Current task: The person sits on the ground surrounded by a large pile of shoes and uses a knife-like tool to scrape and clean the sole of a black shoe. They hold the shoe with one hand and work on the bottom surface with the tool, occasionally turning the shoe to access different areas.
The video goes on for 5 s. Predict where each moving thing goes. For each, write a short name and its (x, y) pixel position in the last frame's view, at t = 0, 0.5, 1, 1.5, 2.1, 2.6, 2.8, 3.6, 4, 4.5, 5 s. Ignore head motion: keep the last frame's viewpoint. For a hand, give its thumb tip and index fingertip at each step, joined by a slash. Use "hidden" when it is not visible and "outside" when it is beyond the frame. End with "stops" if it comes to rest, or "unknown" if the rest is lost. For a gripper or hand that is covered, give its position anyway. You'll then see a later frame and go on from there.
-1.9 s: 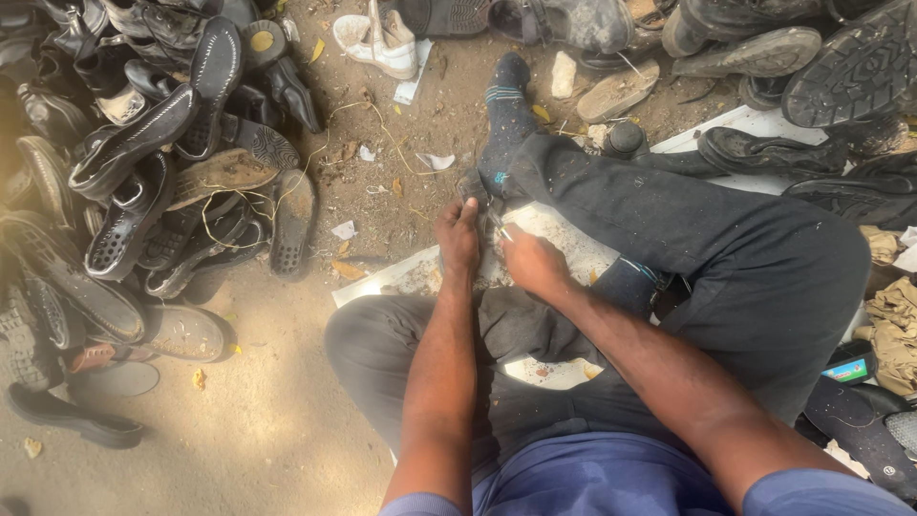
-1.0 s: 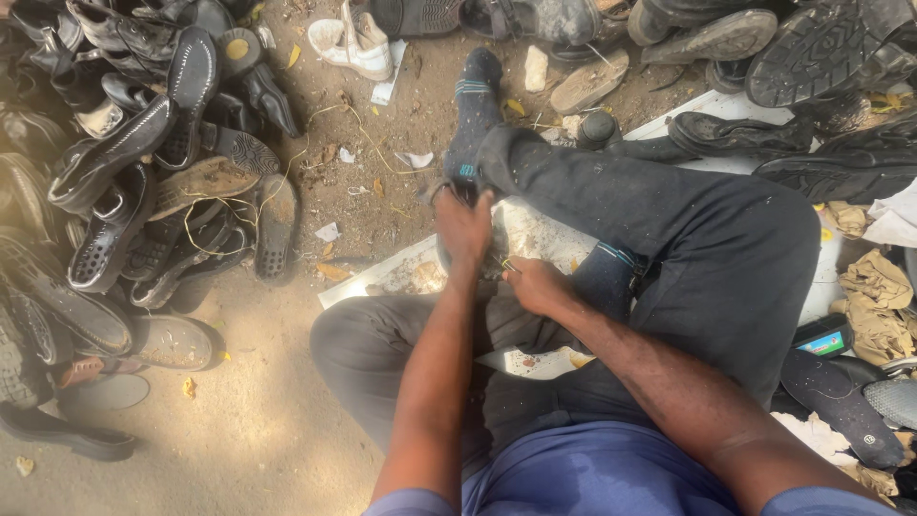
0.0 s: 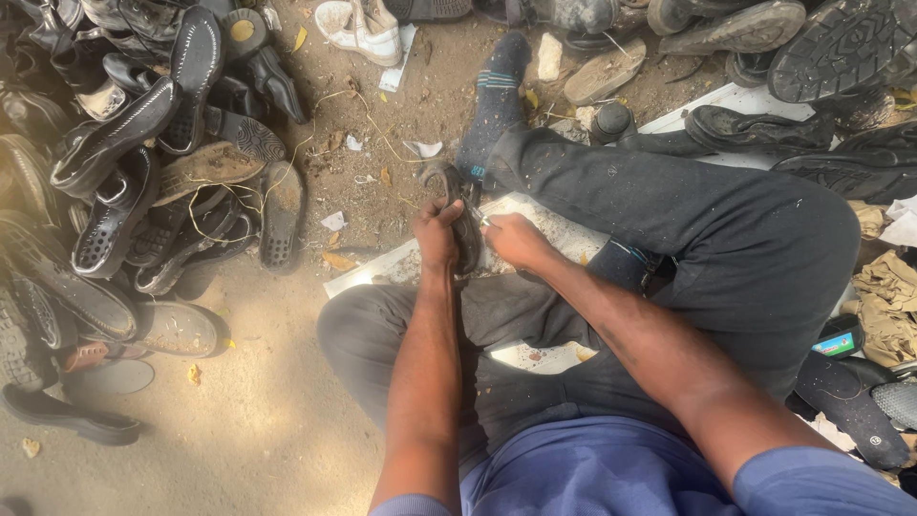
knife: (481, 221) (490, 258) (496, 255) (506, 253) (501, 277) (516, 265) (494, 216) (468, 218) (501, 263) (517, 267) (528, 232)
worn black shoe (upper): (453, 204) (453, 206) (444, 193) (446, 202) (448, 219) (437, 220) (430, 213) (427, 221) (442, 250) (647, 181) hidden
dark shoe sole with brown inside: hidden hidden hidden hidden (483, 230) (474, 215) (474, 215) (474, 215) (474, 215) (474, 215) (470, 203)
left hand: (457, 204)/(456, 199) (449, 202)/(448, 195) (447, 193)/(449, 193) (462, 203)/(451, 193) (448, 208)/(441, 210) (429, 225)/(395, 209) (445, 215)/(431, 182) (442, 207)/(440, 207) (422, 221)/(425, 224) (662, 283)/(655, 236) (491, 222)/(485, 228)
right hand: (486, 230)/(494, 239) (492, 277)/(497, 271) (495, 262)/(502, 261) (514, 269)/(518, 268) (501, 293)/(508, 295) (526, 288)/(530, 285) (506, 234)/(502, 206) (478, 231)/(479, 222) (525, 275)/(525, 269) (541, 288)/(540, 269) (546, 261)/(545, 236)

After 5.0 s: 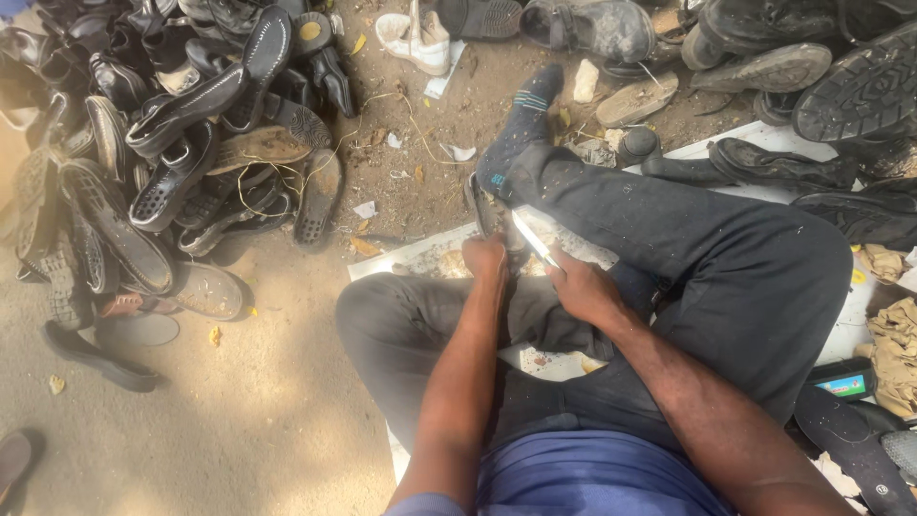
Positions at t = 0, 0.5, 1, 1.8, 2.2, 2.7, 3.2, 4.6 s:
knife: (534, 241) (517, 255) (518, 261) (518, 271) (525, 251) (478, 209) hidden (469, 244)
dark shoe sole with brown inside: (483, 212) (141, 193) (128, 231) (112, 277) stops
dusty gray lace-up shoe (upper): (590, 27) (590, 27) outside (445, 177) (451, 209) (441, 203) (451, 199) (459, 201)
left hand: (501, 233)/(495, 238) (256, 194)/(268, 175) outside (450, 211)/(414, 206) (457, 230)/(454, 236) (461, 230)/(458, 228) (466, 231)/(458, 227) (462, 224)/(458, 218)
right hand: (550, 269)/(551, 247) (530, 273)/(527, 254) (525, 270)/(516, 252) (526, 286)/(522, 264) (541, 284)/(542, 252) (486, 227)/(480, 203) (497, 239)/(492, 216) (468, 252)/(468, 250)

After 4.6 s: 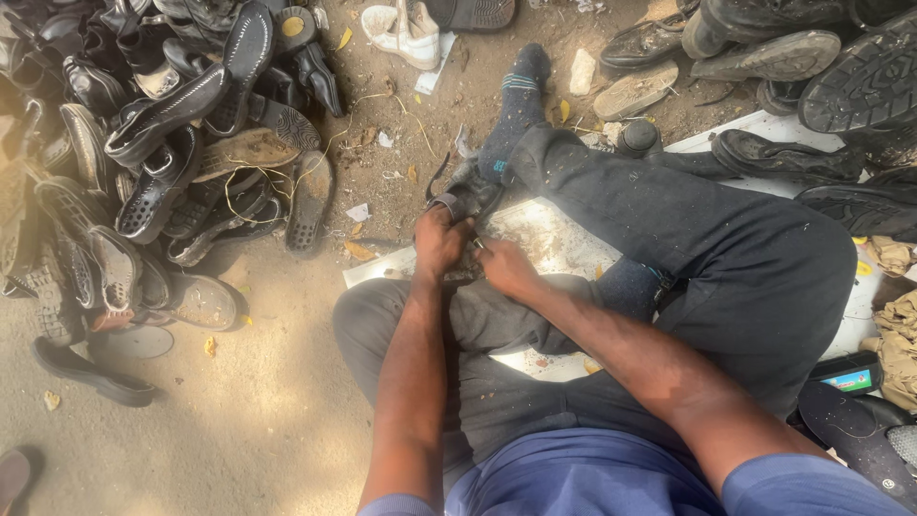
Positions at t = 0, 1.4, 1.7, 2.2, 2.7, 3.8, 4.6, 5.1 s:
knife: (477, 242) (559, 285) (557, 277) (552, 280) (541, 275) (528, 225) (511, 243) (508, 272)
dusty gray lace-up shoe (upper): (467, 201) (525, 217) (524, 209) (527, 206) (551, 224) (480, 227) (478, 211) (481, 207)
left hand: (470, 222)/(466, 216) (544, 236)/(538, 247) (545, 230)/(544, 235) (540, 214)/(548, 217) (535, 256)/(551, 232) (508, 207)/(509, 205) (486, 196)/(489, 201) (459, 246)/(455, 238)
right hand: (475, 250)/(476, 249) (561, 298)/(563, 294) (556, 284)/(559, 280) (546, 288)/(545, 288) (535, 283)/(535, 289) (532, 232)/(533, 247) (507, 253)/(512, 253) (518, 288)/(525, 289)

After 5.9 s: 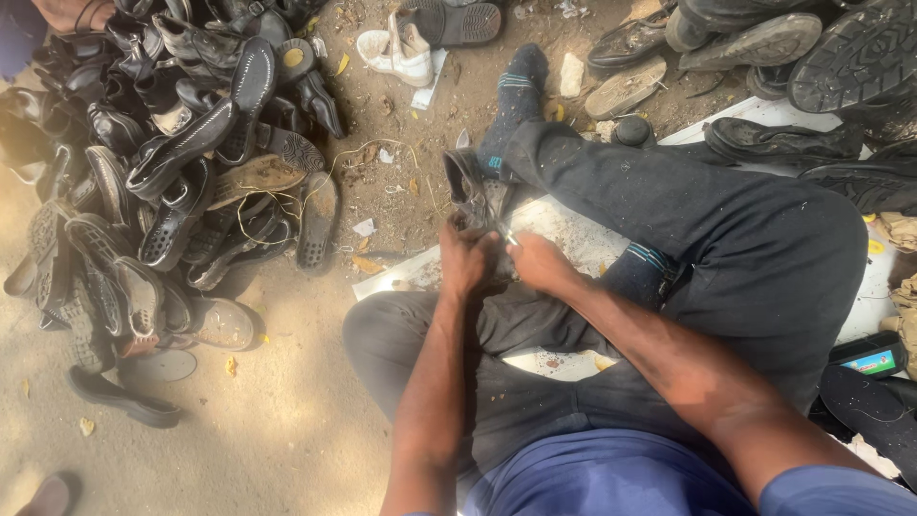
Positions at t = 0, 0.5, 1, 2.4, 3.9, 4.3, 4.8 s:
knife: (509, 236) (501, 283) (529, 309) (495, 258) (489, 274) (555, 274) (569, 251)
dusty gray lace-up shoe (upper): (477, 201) (478, 211) (490, 217) (456, 235) (449, 276) (383, 272) hidden
left hand: (490, 236)/(486, 228) (486, 232)/(483, 238) (497, 227)/(504, 229) (460, 256)/(448, 257) (453, 300)/(442, 300) (415, 278)/(398, 269) (502, 250)/(468, 235)
right hand: (510, 243)/(514, 250) (507, 297)/(515, 310) (527, 329)/(531, 324) (499, 262)/(499, 252) (500, 283)/(499, 278) (572, 296)/(562, 271) (579, 277)/(579, 250)

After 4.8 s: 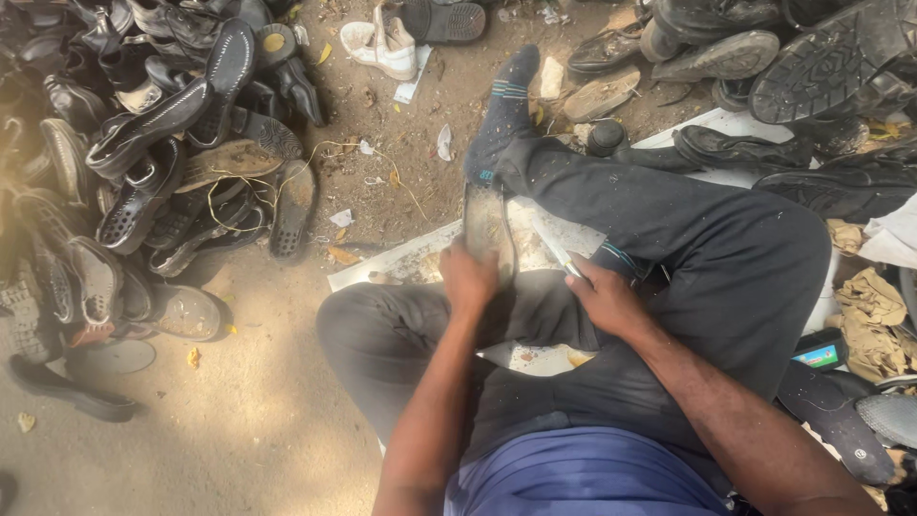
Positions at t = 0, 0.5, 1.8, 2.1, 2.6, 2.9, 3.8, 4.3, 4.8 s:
knife: (559, 254) (550, 247) (515, 258) (515, 267) (524, 266) (526, 261) (501, 206) (496, 214) (485, 206)
dusty beige shoe sole: (489, 229) (463, 237) (97, 300) stops
small muddy shoe: hidden hidden (463, 136) (421, 217) (438, 196) (488, 195) (473, 197) (474, 197) (472, 206)
left hand: (493, 249)/(459, 232) (440, 243)/(449, 253) (417, 146)/(442, 148) (383, 227)/(378, 228) (446, 220)/(439, 212) (489, 221)/(488, 213) (476, 209)/(480, 216) stops
right hand: (567, 280)/(569, 254) (561, 276)/(564, 251) (538, 285)/(530, 265) (534, 295)/(527, 273) (540, 294)/(535, 271) (544, 293)/(541, 267) (522, 234)/(524, 215) (512, 244)/(515, 223) (498, 232)/(500, 216)

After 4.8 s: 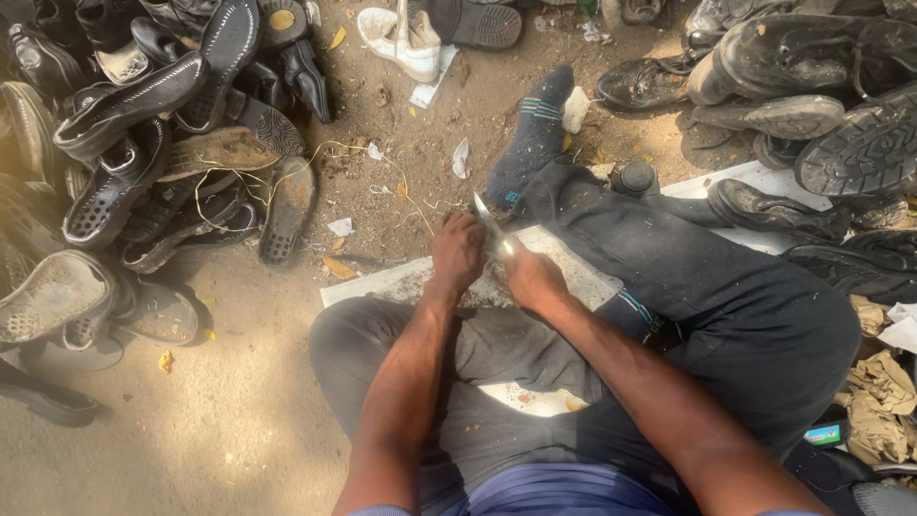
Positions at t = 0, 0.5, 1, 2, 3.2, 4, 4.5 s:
knife: (493, 226) (486, 215) (506, 250) (509, 302) (553, 255) (537, 244) (529, 246)
small muddy shoe: (479, 225) (476, 222) (490, 217) (490, 224) (497, 197) (493, 198) (493, 191)
left hand: (482, 230)/(485, 237) (480, 221)/(484, 228) (492, 226)/(491, 226) (482, 229)/(486, 228) (523, 214)/(520, 212) (521, 216)/(522, 214) (510, 203)/(508, 204)
right hand: (505, 257)/(508, 239) (497, 246)/(490, 245) (508, 264)/(501, 271) (520, 335)/(516, 343) (560, 282)/(556, 288) (542, 261)/(547, 261) (528, 265)/(533, 259)

